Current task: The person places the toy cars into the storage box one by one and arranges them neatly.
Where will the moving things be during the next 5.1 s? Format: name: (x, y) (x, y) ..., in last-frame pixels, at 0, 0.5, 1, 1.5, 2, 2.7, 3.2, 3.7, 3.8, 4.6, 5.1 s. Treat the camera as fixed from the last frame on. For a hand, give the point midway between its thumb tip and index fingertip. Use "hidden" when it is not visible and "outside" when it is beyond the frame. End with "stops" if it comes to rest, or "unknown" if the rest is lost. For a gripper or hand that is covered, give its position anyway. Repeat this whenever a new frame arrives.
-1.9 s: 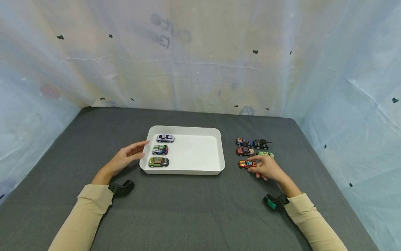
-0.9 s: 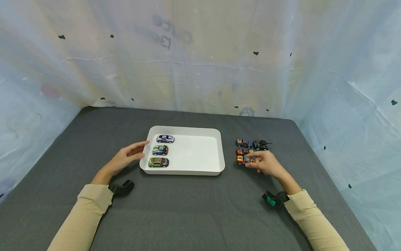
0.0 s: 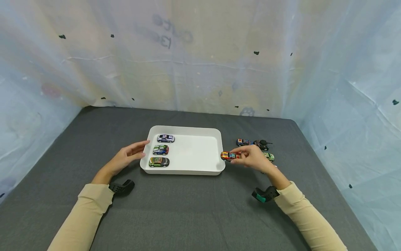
orange and yellow toy car: (231, 156) (221, 156) (210, 157) (200, 159) (190, 161) (183, 162) stops
right hand: (228, 159) (219, 158) (207, 159) (196, 161) (186, 162) (180, 163) (180, 163) (196, 158) (200, 157) (232, 145) (240, 148)

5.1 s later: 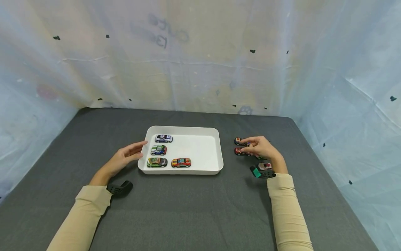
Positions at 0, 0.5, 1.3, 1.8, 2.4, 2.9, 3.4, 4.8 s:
red and black toy car: (242, 151) (243, 151) (243, 151) (243, 151) (242, 148) (239, 145) (235, 144) (199, 149)
right hand: (238, 147) (242, 150) (242, 151) (243, 151) (241, 149) (239, 147) (235, 145) (198, 150)

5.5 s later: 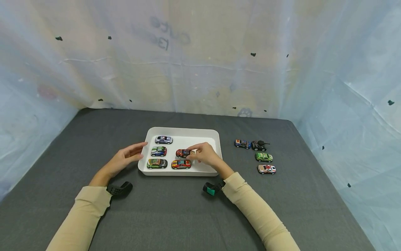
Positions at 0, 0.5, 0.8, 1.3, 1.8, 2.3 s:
right hand: (184, 154) (180, 152) (179, 152) (179, 152) (180, 150) (195, 147)

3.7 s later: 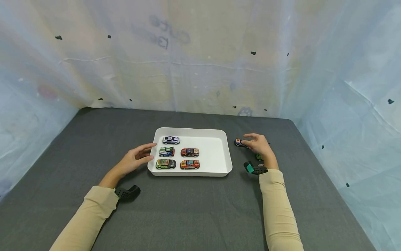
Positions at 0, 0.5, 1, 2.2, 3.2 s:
dark blue toy car with orange markings: (242, 143) (243, 143) (243, 142) (239, 139) (221, 133)
right hand: (241, 139) (241, 141) (241, 142) (238, 139) (220, 134)

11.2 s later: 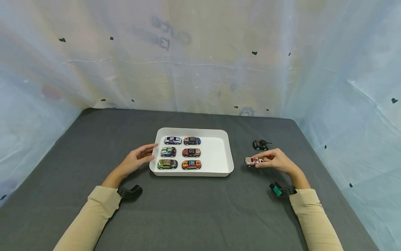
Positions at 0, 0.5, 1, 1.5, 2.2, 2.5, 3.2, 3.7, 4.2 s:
white and red toy car: (254, 162) (247, 160) (240, 160) (232, 159) (223, 162) (220, 162) stops
right hand: (253, 163) (246, 163) (239, 162) (231, 160) (222, 162) (219, 163) stops

